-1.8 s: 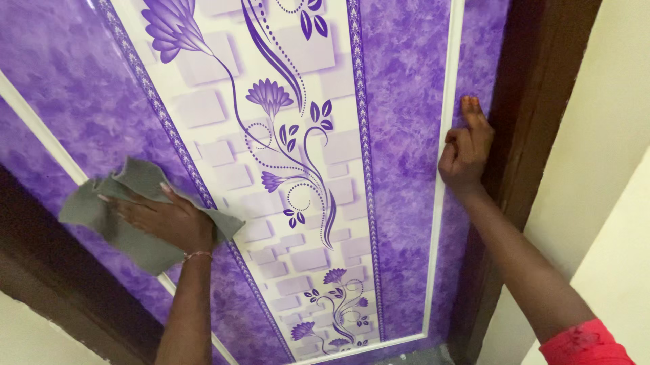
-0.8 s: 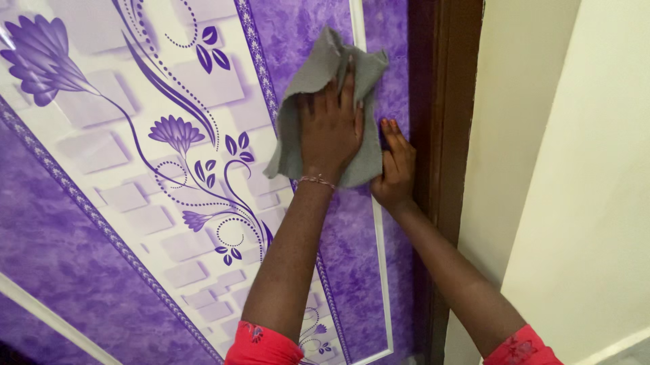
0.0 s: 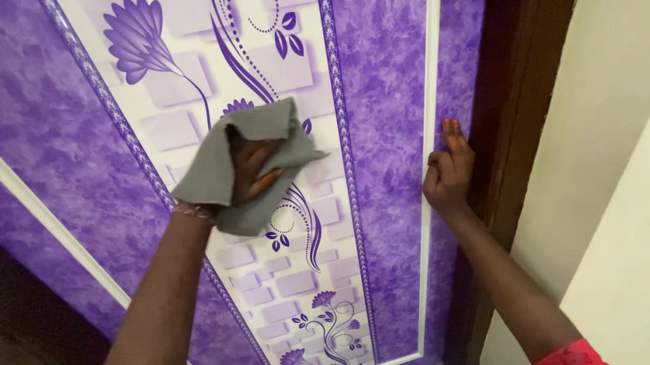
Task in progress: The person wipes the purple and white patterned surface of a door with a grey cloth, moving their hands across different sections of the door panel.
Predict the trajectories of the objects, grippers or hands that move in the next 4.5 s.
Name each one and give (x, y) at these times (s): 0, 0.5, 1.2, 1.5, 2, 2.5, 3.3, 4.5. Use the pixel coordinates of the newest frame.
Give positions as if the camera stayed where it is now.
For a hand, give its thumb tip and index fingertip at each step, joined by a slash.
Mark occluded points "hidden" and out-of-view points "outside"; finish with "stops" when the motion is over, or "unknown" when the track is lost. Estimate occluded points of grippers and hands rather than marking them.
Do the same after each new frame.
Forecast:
grey cloth: (249, 164) (46, 246) (223, 220) (310, 160) (392, 157) (348, 186) (63, 251) (270, 240)
left hand: (276, 172)/(278, 133) (84, 211)/(24, 214) (255, 192)/(207, 183) (353, 137)/(318, 106) (418, 157)/(416, 124) (370, 197)/(373, 158) (108, 213)/(44, 213) (307, 215)/(279, 190)
right hand: (440, 159)/(433, 160) (435, 167)/(428, 167) (432, 163)/(424, 166) (436, 162)/(429, 166) (436, 167)/(433, 168) (439, 170)/(432, 170) (438, 173)/(434, 173) (313, 250)/(296, 220)

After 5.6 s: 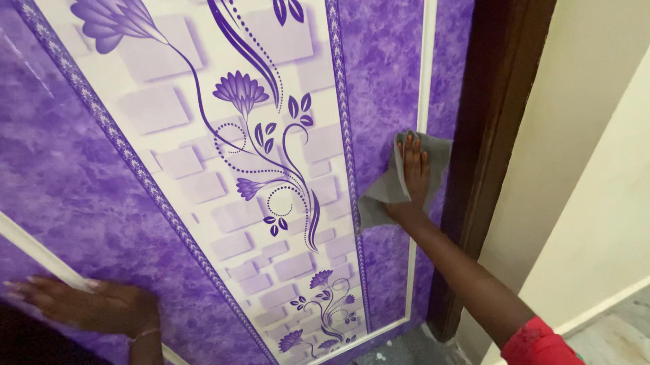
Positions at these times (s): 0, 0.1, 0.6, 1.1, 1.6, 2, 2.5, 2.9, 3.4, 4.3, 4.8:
grey cloth: (408, 177) (406, 184) (181, 119) (191, 299) (236, 140) (265, 229) (335, 179) (405, 71) (403, 200) (146, 285) (305, 271)
left hand: (84, 284)/(38, 279) (87, 286)/(37, 280) (101, 312)/(49, 304) (100, 334)/(46, 323) (124, 309)/(89, 296) (125, 304)/(99, 283) (120, 300)/(95, 277) (119, 303)/(89, 285) (123, 302)/(103, 285) (127, 328)/(72, 313) (143, 308)/(108, 293)
right hand: (379, 172)/(402, 142) (378, 177)/(398, 146) (126, 128)/(108, 82) (173, 332)/(131, 331) (223, 177)/(179, 155) (238, 250)/(214, 227) (326, 202)/(300, 183) (371, 65)/(392, 41) (372, 203)/(388, 172) (121, 318)/(81, 297) (299, 288)/(266, 296)

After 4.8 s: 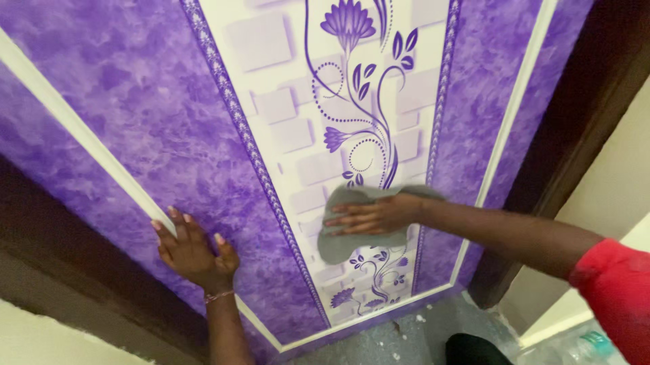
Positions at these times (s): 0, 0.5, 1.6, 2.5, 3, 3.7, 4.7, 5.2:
grey cloth: (368, 220) (495, 0) (462, 166) (430, 193) (381, 183) (502, 97) (404, 159) (367, 228)
left hand: (214, 231)/(185, 210) (200, 228)/(181, 201) (199, 225)/(185, 196) (204, 228)/(188, 200) (199, 229)/(185, 202) (194, 230)/(179, 198) (197, 228)/(182, 201) (196, 232)/(181, 206)
right hand: (359, 237)/(328, 239) outside (422, 168)/(437, 155) (409, 204)/(410, 173) (353, 203)/(345, 171) (470, 104)/(491, 75) (371, 175)/(369, 140) (348, 243)/(324, 231)

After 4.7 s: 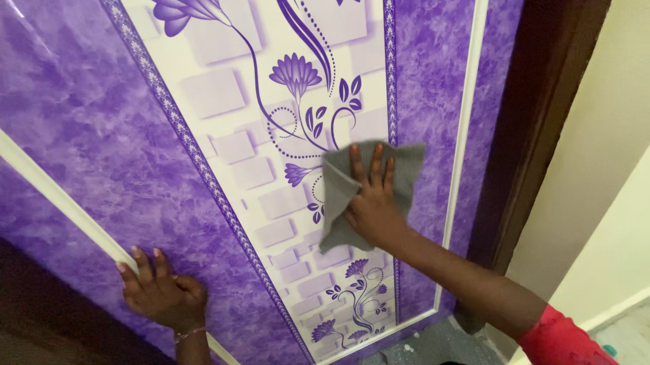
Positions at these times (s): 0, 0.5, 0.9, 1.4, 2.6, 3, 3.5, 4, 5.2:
grey cloth: (368, 191) (342, 259) (375, 189) (225, 184) (304, 82) (334, 197) (396, 216) (231, 165) (283, 92)
left hand: (171, 275)/(155, 248) (169, 279)/(153, 254) (168, 280)/(153, 255) (172, 292)/(125, 287) (159, 287)/(139, 265) (157, 289)/(136, 266) (160, 291)/(140, 268) (160, 292)/(127, 277) (160, 290)/(137, 268)
right hand: (339, 207)/(334, 176) (326, 275)/(300, 266) (356, 212)/(340, 180) (189, 211)/(155, 181) (288, 110)/(269, 55) (318, 221)/(297, 199) (404, 212)/(368, 239) (210, 199)/(173, 169) (274, 116)/(243, 76)

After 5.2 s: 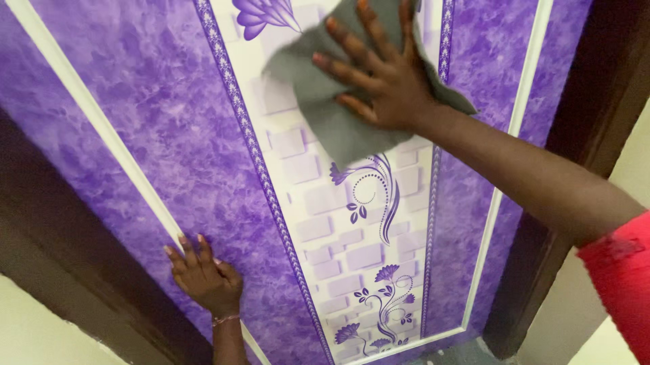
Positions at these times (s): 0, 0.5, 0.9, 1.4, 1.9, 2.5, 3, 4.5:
grey cloth: (355, 76) (406, 160) (422, 242) (540, 63) (354, 90) (237, 263) (361, 193) (435, 248)
left hand: (213, 258)/(197, 234) (215, 255)/(188, 241) (314, 226)/(251, 195) (343, 256)/(270, 203) (340, 227)/(292, 220) (203, 318)/(167, 319) (277, 237)/(240, 226) (309, 256)/(274, 245)
right hand: (342, 100)/(321, 58) (371, 162)/(378, 128) (414, 267)/(393, 240) (505, 79)/(534, 10) (323, 107)/(335, 104) (230, 283)/(201, 263) (352, 218)/(321, 210) (403, 251)/(417, 237)

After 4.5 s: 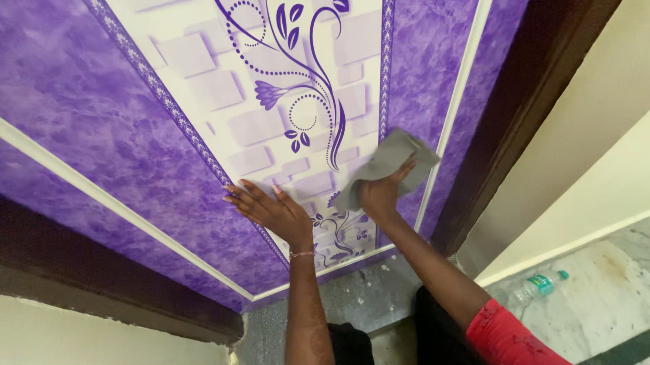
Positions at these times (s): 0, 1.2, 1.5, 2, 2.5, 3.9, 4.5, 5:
grey cloth: (391, 169) (349, 143) (320, 155) (324, 186) (342, 165) (303, 177) (309, 174) (195, 207)
left hand: (274, 189)/(240, 182) (370, 187)/(358, 159) (327, 159)/(306, 135) (325, 193)/(301, 178) (333, 169)/(313, 146) (318, 174)/(299, 147) (333, 170)/(307, 143) (212, 184)/(165, 175)
right hand: (363, 175)/(375, 161) (341, 159)/(321, 133) (349, 157)/(345, 123) (322, 185)/(310, 170) (337, 163)/(326, 134) (321, 189)/(314, 147) (328, 192)/(321, 144) (308, 181)/(300, 133)

